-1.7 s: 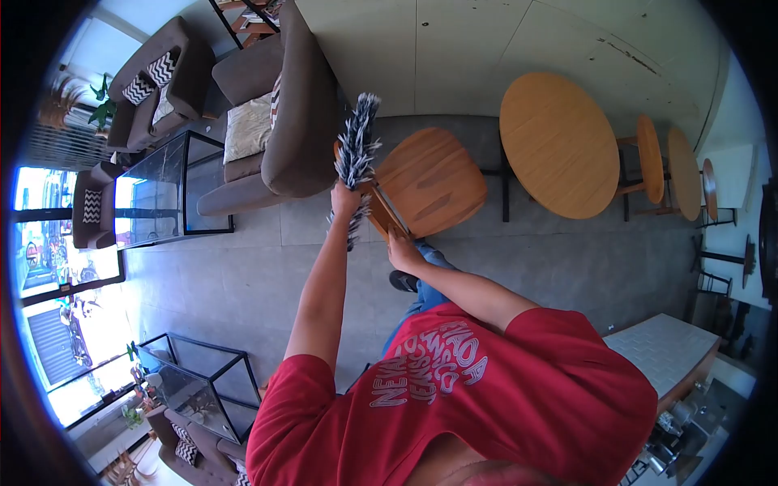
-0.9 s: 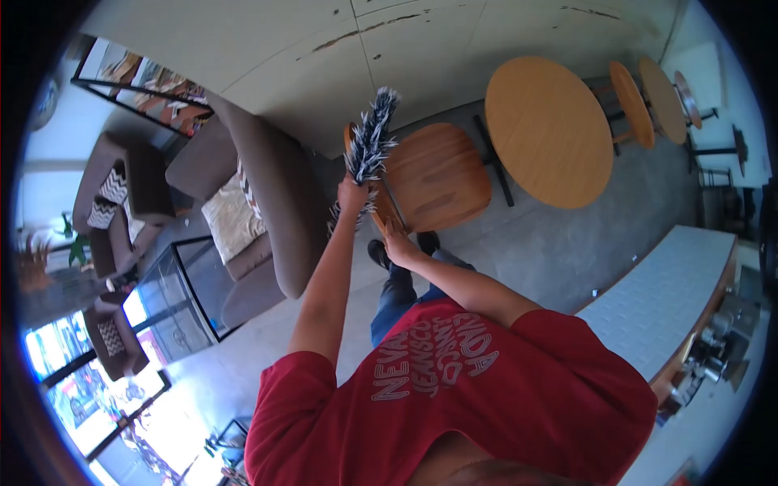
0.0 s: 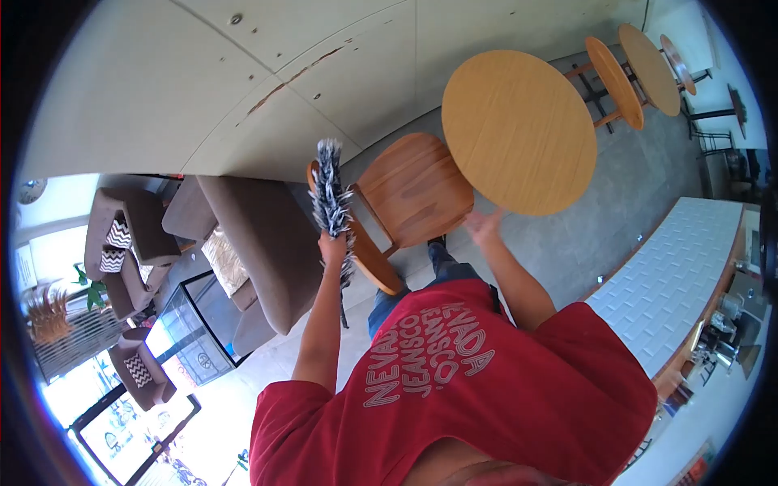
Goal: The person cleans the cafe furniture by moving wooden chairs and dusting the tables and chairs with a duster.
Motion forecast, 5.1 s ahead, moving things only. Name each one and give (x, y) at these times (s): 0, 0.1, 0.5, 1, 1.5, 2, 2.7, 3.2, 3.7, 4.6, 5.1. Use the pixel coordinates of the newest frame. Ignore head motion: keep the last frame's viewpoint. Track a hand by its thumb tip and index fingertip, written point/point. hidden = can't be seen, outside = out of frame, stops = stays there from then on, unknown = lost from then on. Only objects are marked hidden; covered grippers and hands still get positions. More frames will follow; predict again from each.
grey and white feather duster: (332, 213) (332, 210) (339, 214) (344, 220) (295, 217) (326, 248) (381, 290) (393, 292) (370, 286) (302, 272) (330, 291)
left hand: (342, 228)/(333, 226) (344, 226)/(335, 224) (353, 234)/(337, 228) (352, 235)/(337, 231) (310, 224)/(302, 216) (322, 248)/(331, 238) (368, 302)/(360, 281) (376, 307)/(371, 288) outside (278, 306)/(258, 288) (275, 305)/(255, 287)
right hand: (504, 206)/(485, 210) (541, 204)/(525, 200) (535, 203)/(529, 200) (534, 206)/(524, 201) (351, 280)/(348, 272) (408, 303)/(422, 301) (397, 305)/(403, 320) (402, 307)/(401, 320) (384, 314)/(387, 322) (321, 290)/(318, 302) (346, 317)/(345, 324)

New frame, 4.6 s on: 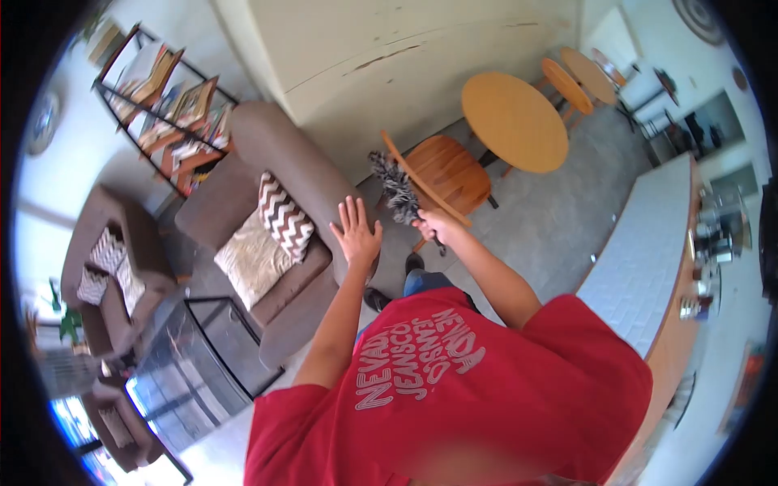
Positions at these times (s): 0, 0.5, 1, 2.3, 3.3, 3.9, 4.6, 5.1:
grey and white feather duster: (400, 192) (438, 193) (405, 201) (487, 224) (463, 253) (438, 232) (404, 214) (404, 199)
right hand: (418, 210)/(415, 223) (454, 217)/(450, 231) (430, 230)/(432, 243) (529, 256)/(520, 265) (513, 273)/(515, 276) (467, 254)/(474, 261) (461, 260)/(465, 267) (432, 229)/(434, 238)

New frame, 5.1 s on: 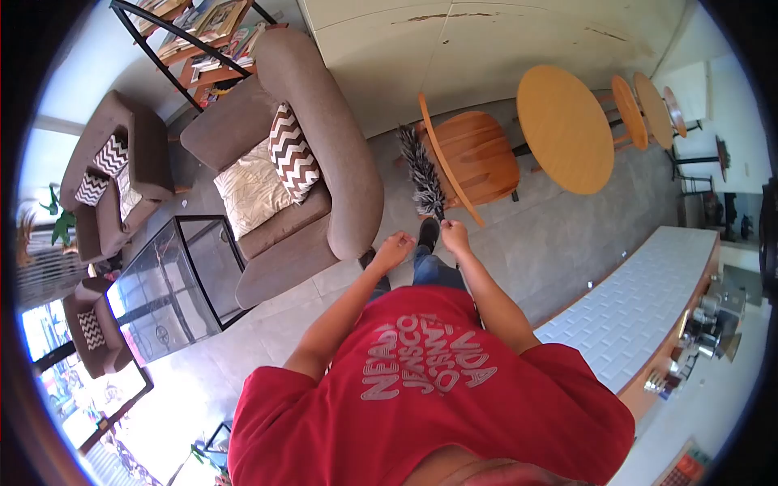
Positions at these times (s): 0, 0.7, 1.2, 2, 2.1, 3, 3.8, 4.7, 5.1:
grey and white feather duster: (423, 176) (398, 170) (411, 184) (429, 197) (437, 214) (448, 245) (490, 253) (484, 287) (450, 233)
left hand: (410, 241)/(408, 240) (401, 230)/(400, 232) (416, 258)/(414, 261) (401, 257)/(398, 258) (399, 258)/(397, 260) (415, 284)/(412, 285) (460, 301)/(452, 299) (496, 201)/(485, 192) (488, 200)/(472, 193)
right hand: (442, 218)/(441, 226) (408, 192)/(409, 200) (423, 206)/(422, 214) (449, 233)/(451, 237) (457, 239)/(459, 244) (461, 259)/(463, 261) (519, 298)/(518, 300) (468, 312)/(463, 318) (407, 251)/(396, 255)

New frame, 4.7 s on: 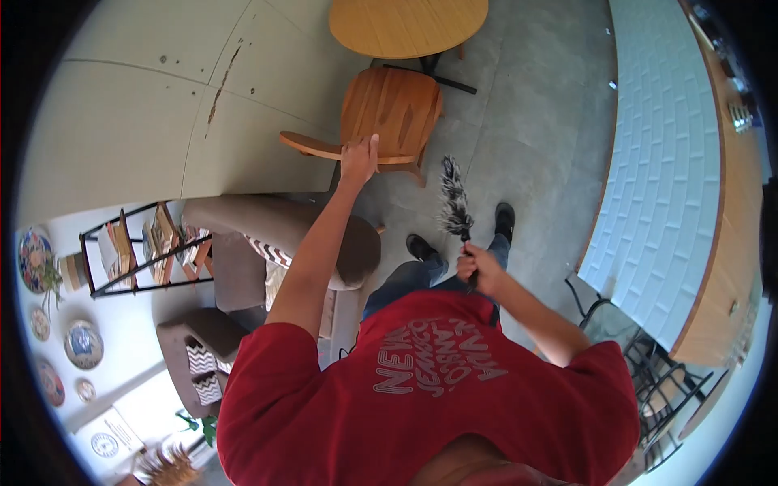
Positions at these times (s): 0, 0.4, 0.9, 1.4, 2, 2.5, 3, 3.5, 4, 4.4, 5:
grey and white feather duster: (456, 207) (382, 198) (385, 198) (407, 213) (419, 170) (421, 188) (421, 168) (425, 163) (420, 183) (427, 167) (430, 164)
left hand: (379, 138)/(371, 140) (389, 139)/(380, 146) stops
right hand: (465, 242)/(464, 252) (362, 247)/(359, 258) (356, 226)/(349, 234) (380, 229)/(371, 232) (403, 202)/(396, 211) (412, 212)/(407, 220) (402, 202)/(398, 210) (412, 191)/(404, 200) (411, 219)/(410, 227) (426, 196)/(427, 204) (433, 188)/(437, 195)

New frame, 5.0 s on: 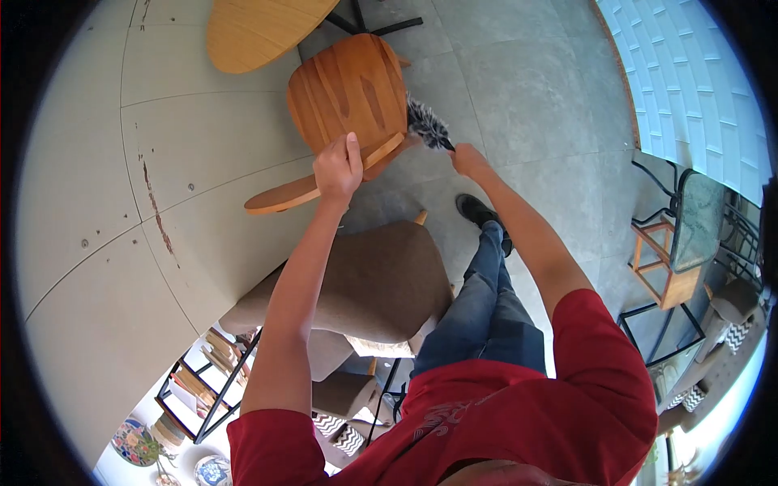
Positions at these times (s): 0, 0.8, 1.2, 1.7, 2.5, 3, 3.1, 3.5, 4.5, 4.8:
grey and white feather duster: (427, 125) (433, 132) (422, 74) (419, 59) (416, 55) (417, 37) (413, 31) (357, 89) (346, 126) (372, 116)
left hand: (353, 135)/(351, 152) (352, 134)/(351, 147) (354, 131)/(353, 142) (362, 126)/(359, 136) (356, 127)/(353, 135) (347, 130)/(340, 142) (344, 132)/(337, 142) (341, 139)/(337, 148) stops
right hand: (448, 152)/(458, 156) (460, 157)/(468, 160) (454, 120)/(455, 130) (448, 99)/(445, 113) (444, 74)/(457, 88) (455, 60)/(469, 73) (466, 69)/(479, 85) (423, 102)/(441, 107) (404, 105)/(417, 99) (440, 125)/(453, 124)

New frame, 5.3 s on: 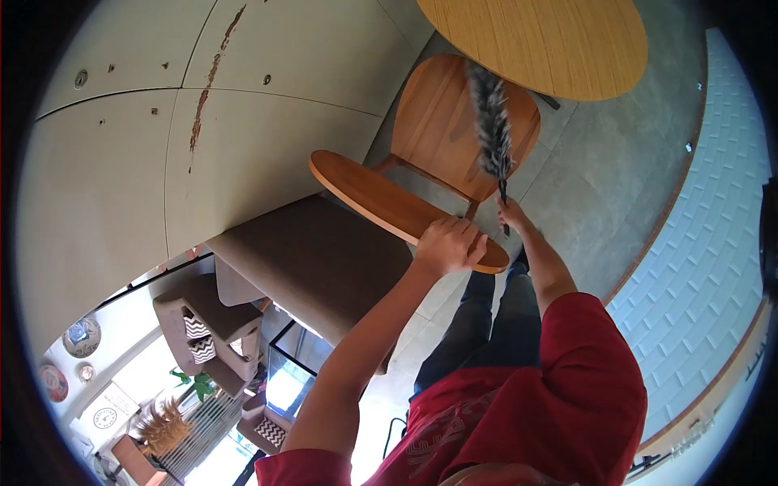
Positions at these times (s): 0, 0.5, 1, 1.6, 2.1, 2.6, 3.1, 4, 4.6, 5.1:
grey and white feather duster: (492, 131) (513, 139) (508, 187) (429, 145) (379, 138) (376, 155) (394, 98) (387, 132) (614, 109) (595, 76)
left hand: (481, 237)/(469, 239) (478, 237)/(466, 239) (475, 240)/(461, 240) (337, 188)/(322, 198) (340, 187)/(337, 195) (338, 190)/(331, 197) (342, 188)/(335, 196) (340, 182)/(342, 197) (437, 242)/(422, 238) (510, 257)/(464, 248)
right hand: (494, 196)/(499, 208) (522, 220)/(527, 230) (556, 259)/(569, 266) (508, 164)/(518, 159) (378, 120)/(382, 113) (382, 135)/(384, 133) (402, 87)/(405, 83) (456, 127)/(476, 128) (638, 233)/(634, 245) (665, 178)/(667, 182)

